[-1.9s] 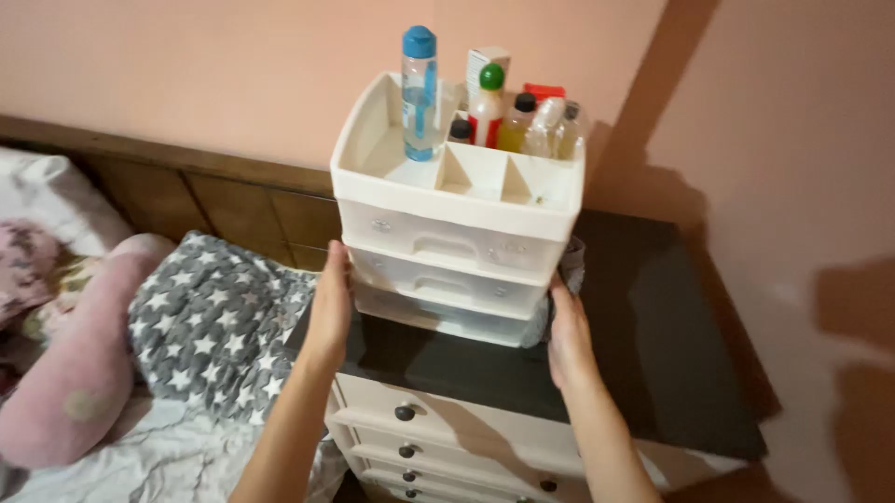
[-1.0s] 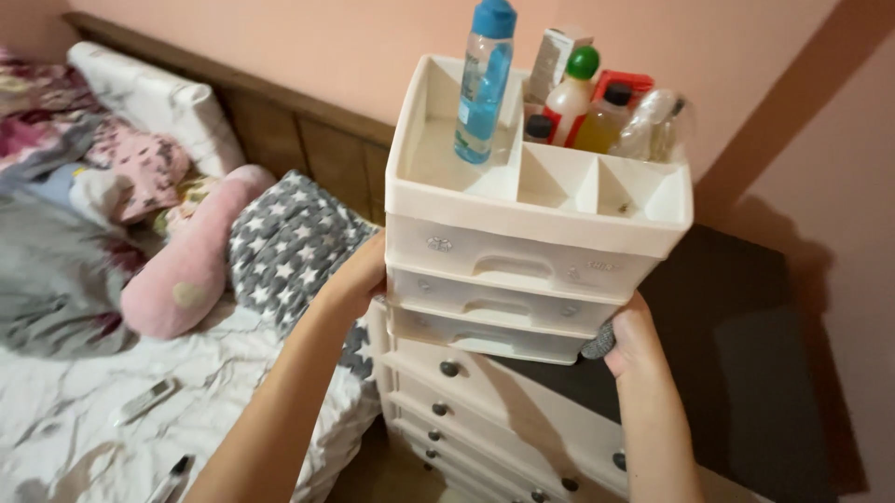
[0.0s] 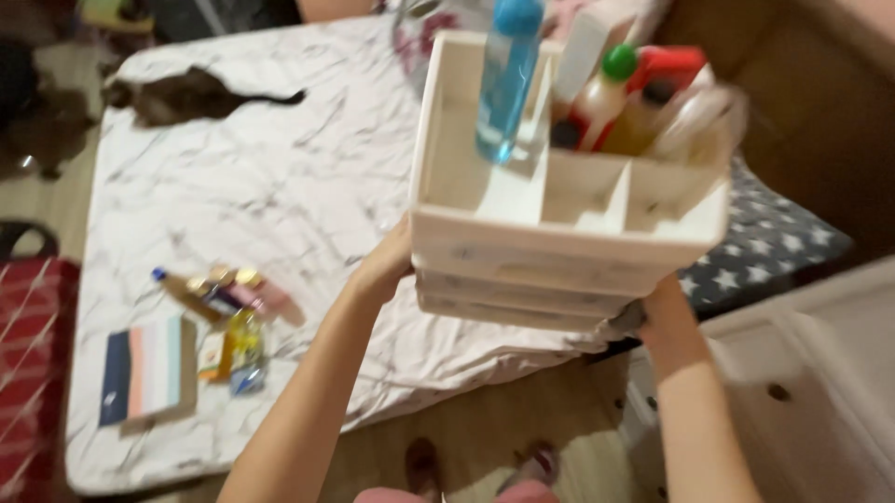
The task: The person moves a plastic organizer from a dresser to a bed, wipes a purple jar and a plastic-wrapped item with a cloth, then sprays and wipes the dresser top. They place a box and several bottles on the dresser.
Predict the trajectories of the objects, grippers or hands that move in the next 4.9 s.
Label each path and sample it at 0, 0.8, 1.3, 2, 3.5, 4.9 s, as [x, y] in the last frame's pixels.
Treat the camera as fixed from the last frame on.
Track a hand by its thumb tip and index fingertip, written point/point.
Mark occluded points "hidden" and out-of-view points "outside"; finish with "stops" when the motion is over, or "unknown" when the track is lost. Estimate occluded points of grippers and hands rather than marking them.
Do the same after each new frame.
white plastic drawer organizer with toiletries: [562, 203] [419, 313] [427, 339] [421, 318] hidden hidden
gray cleaning cloth: [625, 321] hidden hidden [483, 300] outside outside
left hand: [440, 211]/[448, 205] [340, 308]/[352, 309] [345, 322]/[354, 324] [333, 327]/[335, 322] outside outside
right hand: [641, 240]/[623, 236] [472, 308]/[460, 310] [481, 316]/[464, 318] [471, 304]/[469, 304] outside outside

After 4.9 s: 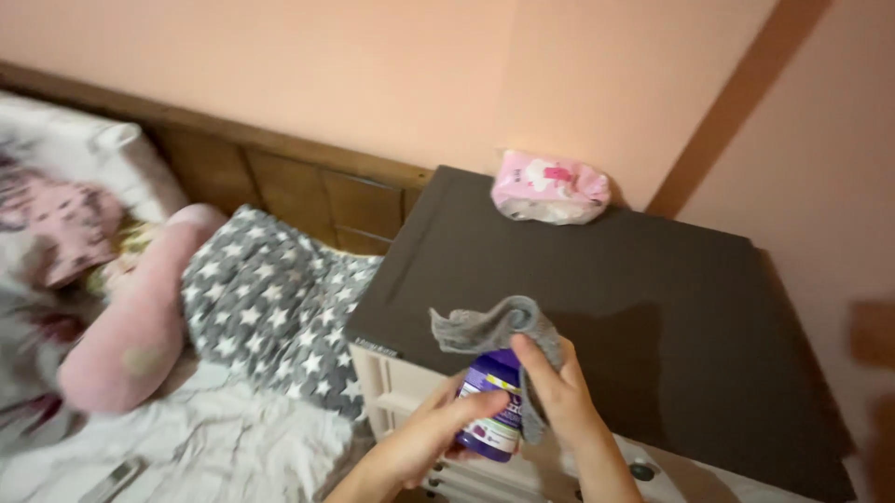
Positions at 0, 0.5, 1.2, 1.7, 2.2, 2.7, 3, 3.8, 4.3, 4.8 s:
gray cleaning cloth: [501, 333] [443, 436] outside hidden outside outside outside outside outside outside
purple jar: [491, 405] [371, 431] outside outside hidden outside hidden hidden hidden outside
left hand: [498, 392]/[507, 385] [339, 424]/[384, 420] outside outside unknown
right hand: [521, 342]/[503, 343] [453, 450]/[430, 427] outside unknown

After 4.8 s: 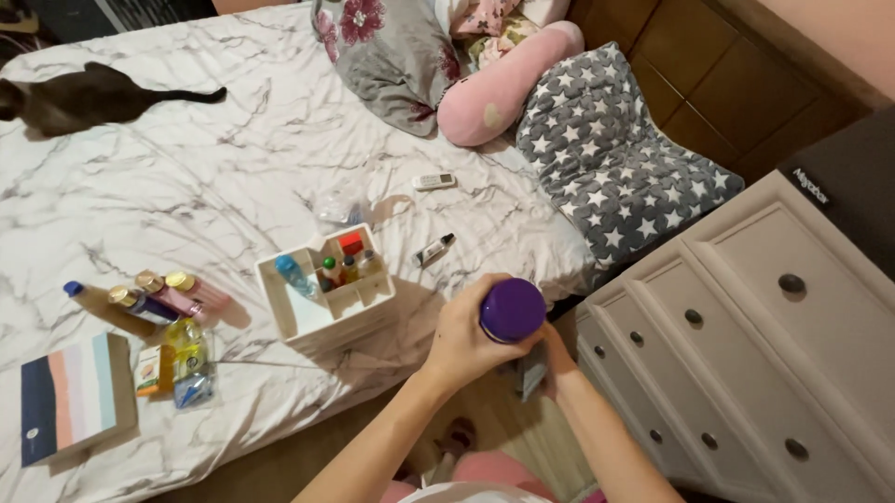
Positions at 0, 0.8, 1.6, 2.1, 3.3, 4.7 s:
gray cleaning cloth: [529, 372] [537, 282] [560, 263] [494, 243] [288, 347] [510, 298]
purple jar: [510, 313] [516, 291] [522, 256] [466, 255] [159, 330] [232, 327]
left hand: [539, 336]/[515, 285] [529, 306]/[512, 272] [513, 247]/[522, 251] [435, 246]/[448, 245] [203, 332]/[172, 319] [442, 258]/[443, 239]
right hand: [533, 312]/[506, 320] [550, 295]/[546, 257] [543, 287]/[545, 265] [506, 258]/[478, 253] [269, 336]/[281, 346] [517, 285]/[512, 281]

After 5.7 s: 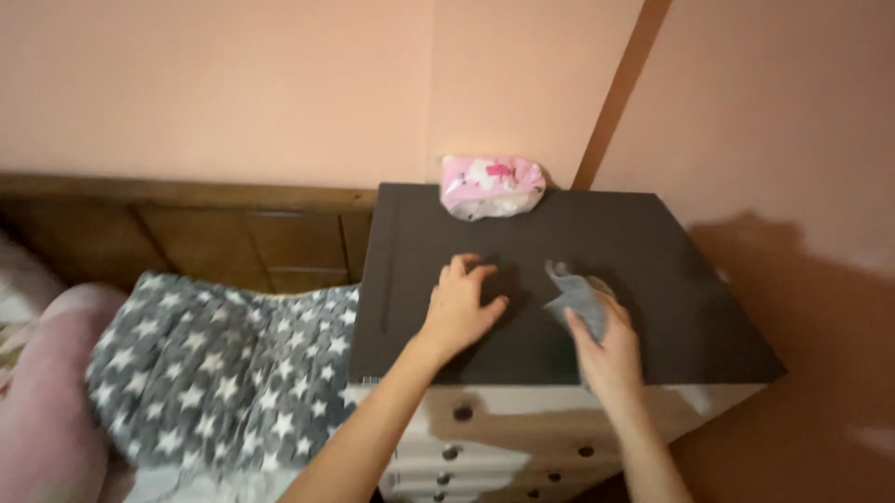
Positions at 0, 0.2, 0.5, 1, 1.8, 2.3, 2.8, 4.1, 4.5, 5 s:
gray cleaning cloth: [578, 300] [530, 266] [534, 263] [577, 286] outside outside outside outside outside outside
pink plastic-wrapped pack: [491, 187] [491, 187] [491, 176] [472, 258] outside outside outside outside outside outside
left hand: [506, 302]/[497, 273] [504, 253]/[487, 219] [489, 217]/[475, 197] [420, 223]/[422, 211] outside outside outside outside outside outside
right hand: [571, 311]/[582, 291] [521, 274]/[536, 253] [529, 274]/[540, 252] [571, 280]/[575, 259] outside/[404, 489] outside outside outside outside outside

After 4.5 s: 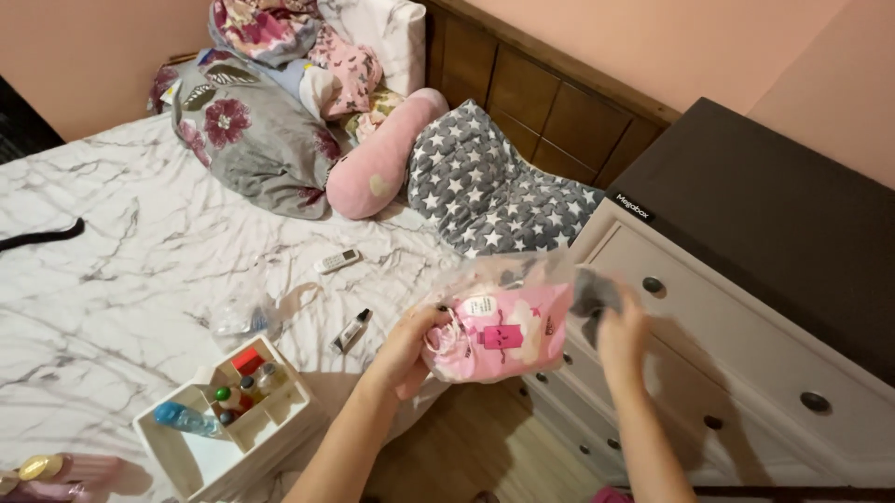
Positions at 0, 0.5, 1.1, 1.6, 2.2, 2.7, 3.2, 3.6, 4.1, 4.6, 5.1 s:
gray cleaning cloth: [593, 300] [528, 346] [523, 335] [548, 302] [496, 293] [490, 351] [543, 328] [512, 374] [515, 353] [486, 293] [477, 294]
pink plastic-wrapped pack: [499, 324] [482, 315] [485, 310] [481, 320] [464, 346] [483, 317] [463, 342] [468, 337] [457, 353] [464, 362] [437, 341]
left hand: [446, 317]/[449, 319] [441, 306]/[454, 309] [487, 356]/[456, 297] [443, 319]/[474, 323] [442, 320]/[466, 323] [463, 312]/[477, 317] [421, 317]/[430, 316] [462, 340]/[436, 306] [439, 342]/[426, 313] [440, 344]/[454, 331] [402, 328]/[418, 322]
right hand: [609, 306]/[605, 279] [525, 376]/[511, 354] [496, 346]/[511, 332] [570, 312]/[570, 292] [515, 311]/[525, 273] [480, 393]/[469, 365] [568, 318]/[547, 314] [499, 329]/[499, 311] [479, 347]/[485, 320] [494, 314]/[486, 283] [486, 341]/[463, 299]

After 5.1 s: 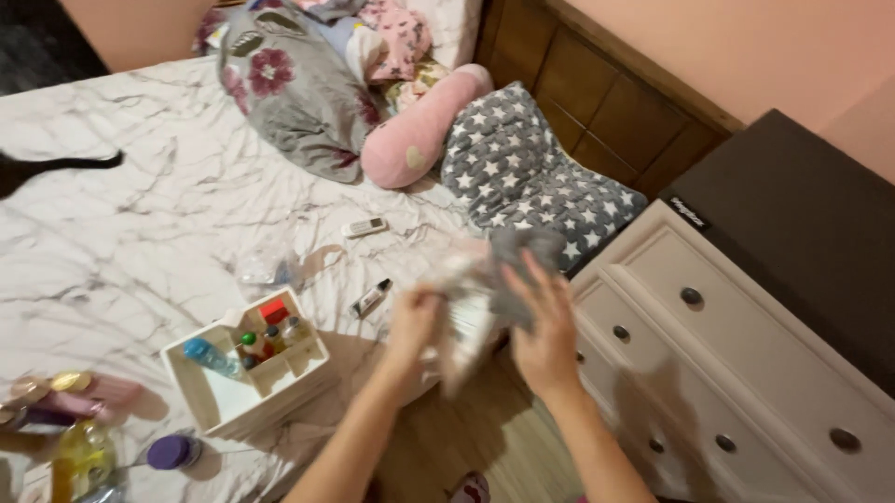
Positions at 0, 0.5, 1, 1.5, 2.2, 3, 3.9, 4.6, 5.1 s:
gray cleaning cloth: [520, 272] [520, 327] [475, 288] [430, 289] [341, 370] [216, 463] [178, 465] [485, 360] [488, 313]
pink plastic-wrapped pack: [466, 314] [444, 299] [443, 288] [384, 326] [280, 423] outside outside [156, 489] [156, 489]
left hand: [433, 296]/[449, 293] [406, 292]/[412, 281] [471, 338]/[422, 281] [378, 323]/[385, 320] [238, 433]/[256, 408] outside [118, 502]/outside [478, 354]/[467, 340] [479, 273]/[481, 273]
right hand: [522, 321]/[507, 276] [531, 329]/[516, 324] [449, 316]/[465, 281] [451, 335]/[423, 298] [349, 369]/[345, 383] [212, 467]/[218, 460] [188, 439]/[188, 452] [509, 351]/[499, 338] [515, 327]/[493, 323]

